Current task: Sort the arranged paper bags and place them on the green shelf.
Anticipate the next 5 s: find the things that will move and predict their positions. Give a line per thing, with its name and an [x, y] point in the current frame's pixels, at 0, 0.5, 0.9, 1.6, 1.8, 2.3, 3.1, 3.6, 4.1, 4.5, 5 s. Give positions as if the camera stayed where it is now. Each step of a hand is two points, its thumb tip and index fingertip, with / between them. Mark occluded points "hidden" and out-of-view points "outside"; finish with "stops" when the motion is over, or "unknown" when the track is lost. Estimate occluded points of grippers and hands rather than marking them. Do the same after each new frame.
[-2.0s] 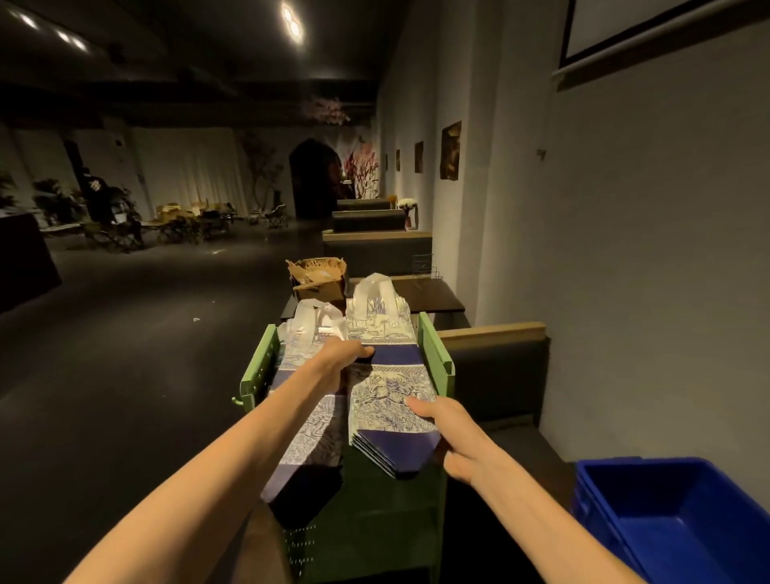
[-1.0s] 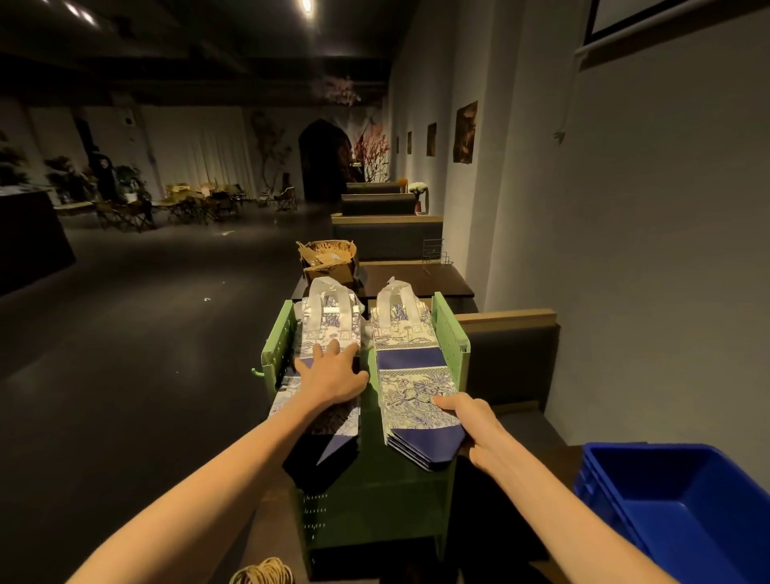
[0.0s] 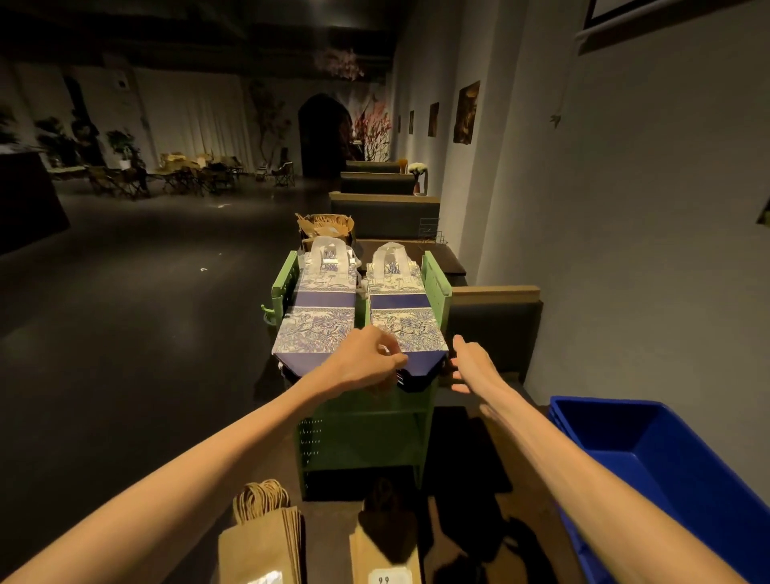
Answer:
stack of brown paper bags: [385, 556] [385, 556] [385, 556] [398, 547] [416, 537] [444, 537] [450, 540] [449, 539] [452, 534] [450, 536] [440, 537]
left hand: [407, 355]/[399, 365] [378, 495]/[381, 502] outside outside outside [427, 583]/[415, 563] outside/[404, 561] outside/[404, 548] outside/[409, 557] outside/[413, 565] outside/[411, 563]
right hand: [457, 340]/[452, 351] [448, 460]/[445, 471] [427, 579]/outside [391, 563]/[418, 579] [418, 567]/[427, 555] outside/[447, 570] outside/[480, 551] outside/[495, 545] outside/[493, 538] outside/[483, 562] outside/[426, 553]

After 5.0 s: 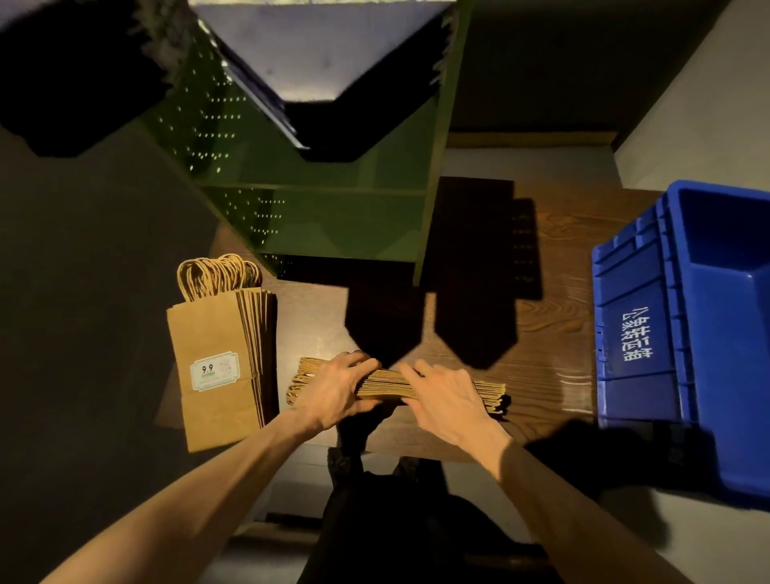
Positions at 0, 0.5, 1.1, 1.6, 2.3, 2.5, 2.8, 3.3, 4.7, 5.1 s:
stack of brown paper bags: [397, 385] [368, 388] [328, 371] [303, 365] [291, 280] [289, 268] [290, 253] [320, 288] [306, 228] [292, 213]
left hand: [381, 401]/[381, 369] [334, 388]/[344, 340] [210, 313]/[180, 372] [191, 284]/[230, 282] [190, 172]/[228, 210] [168, 169]/[213, 199] [193, 175]/[207, 201] [204, 188]/[225, 197] [227, 251]/[252, 231] [214, 218]/[238, 229]
right hand: [404, 400]/[400, 363] [361, 381]/[360, 360] [307, 358]/[310, 332] [262, 355]/[282, 330] [259, 262]/[274, 227] [253, 249]/[306, 207] [277, 240]/[284, 196] [275, 275]/[298, 227] [288, 178]/[331, 184] [313, 243]/[340, 251]

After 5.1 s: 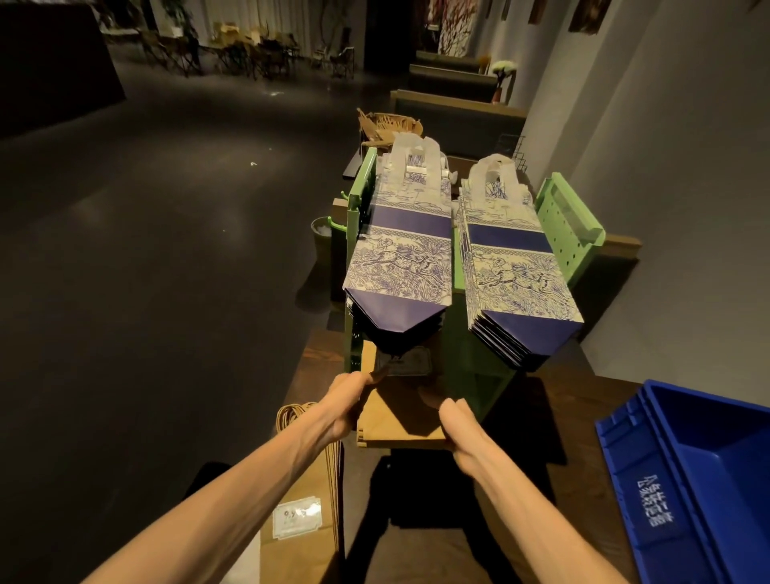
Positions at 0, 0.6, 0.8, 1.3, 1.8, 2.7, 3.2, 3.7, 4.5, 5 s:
stack of brown paper bags: [405, 379] [388, 377] [390, 373] [391, 372] [388, 372] [388, 363] stops
thicker stack of brown paper bags: [301, 514] [301, 514] [301, 514] [301, 514] [301, 514] [300, 515] [309, 513] [335, 512] [344, 512] [351, 487]
left hand: [386, 383]/[382, 389] [375, 380]/[367, 389] [372, 368]/[372, 377] [368, 366]/[372, 376] [371, 372]/[377, 376] [271, 517]/[258, 524] [308, 547]/[299, 548] [342, 549]/[335, 540] [352, 543]/[350, 535] [353, 517]/[340, 515]
right hand: [436, 405]/[442, 411] [397, 363]/[392, 380] [403, 367]/[397, 377] [403, 367]/[406, 377] [401, 366]/[398, 378] [335, 504]/[344, 513] [313, 523]/[348, 528] [348, 523]/[370, 512] [356, 531]/[390, 510] [389, 524]/[390, 477]

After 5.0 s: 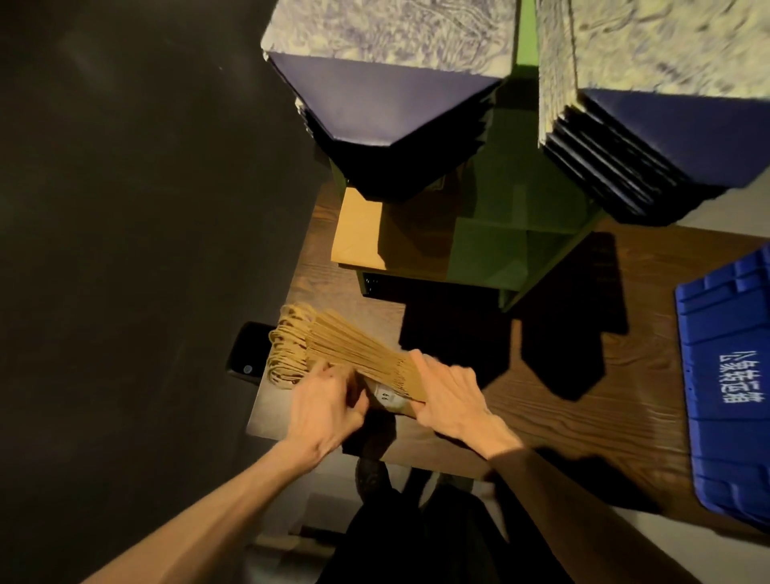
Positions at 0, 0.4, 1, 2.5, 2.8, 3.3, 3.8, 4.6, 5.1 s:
thicker stack of brown paper bags: [367, 361] [384, 383] [386, 383] [376, 375] [375, 379] [454, 413] [485, 431] [506, 386] [492, 360]
left hand: [367, 394]/[353, 391] [352, 410]/[362, 347] [361, 414]/[356, 349] [355, 402]/[349, 350] [358, 406]/[361, 336] [399, 376]/[374, 376] [438, 341]/[438, 351] [464, 299]/[467, 298] [450, 271]/[450, 284]
right hand: [409, 398]/[411, 352] [423, 417]/[422, 367] [424, 419]/[453, 379] [395, 392]/[388, 351] [395, 396]/[386, 363] [455, 417]/[452, 385] [481, 438]/[475, 407] [502, 395]/[492, 363] [487, 360]/[487, 328]

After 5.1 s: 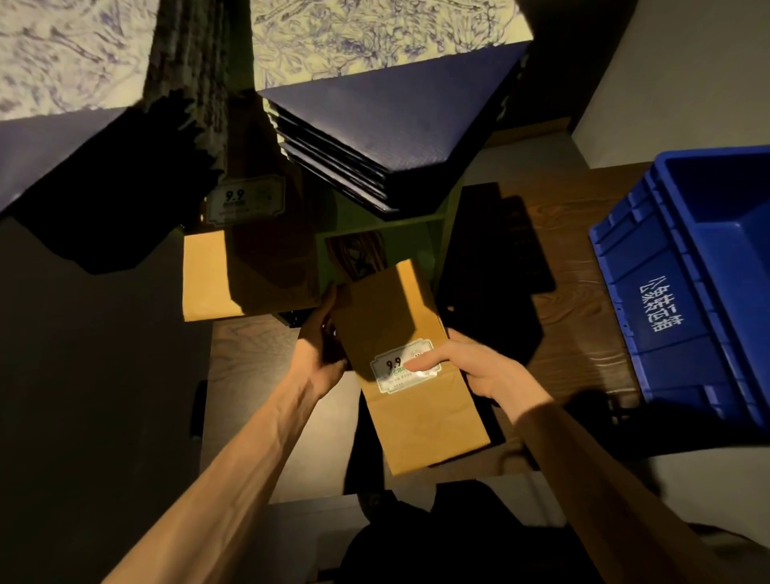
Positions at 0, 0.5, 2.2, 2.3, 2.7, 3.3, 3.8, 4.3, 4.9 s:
stack of brown paper bags: [250, 223] [250, 223] [250, 223] [250, 223] [250, 223] [250, 223] [250, 223] [251, 260] [236, 269]
thicker stack of brown paper bags: [407, 365] [388, 314] [391, 274] [391, 276] [391, 277] [391, 276] [383, 288] stops
left hand: [340, 287]/[354, 296] [382, 323]/[384, 323] [387, 291]/[385, 297] [388, 288]/[389, 296] [396, 295]/[393, 297] [373, 300]/[374, 302] [338, 312]/[328, 309] [163, 320]/[167, 309] [204, 291]/[230, 283]
right hand: [398, 368]/[408, 328] [398, 301]/[400, 303] unknown

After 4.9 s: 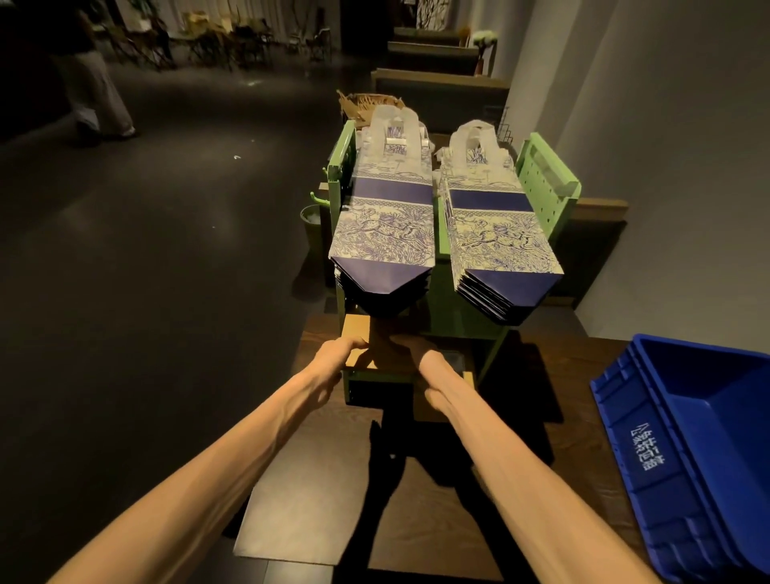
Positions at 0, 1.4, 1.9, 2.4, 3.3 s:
left hand: [361, 347]/[368, 348] [362, 235]/[364, 249] [416, 160]/[422, 172] [528, 255]/[501, 249] [520, 231]/[481, 234]
right hand: [383, 333]/[392, 348] [420, 214]/[428, 228] [487, 148]/[481, 222] [551, 217]/[559, 262] [538, 227]/[538, 245]

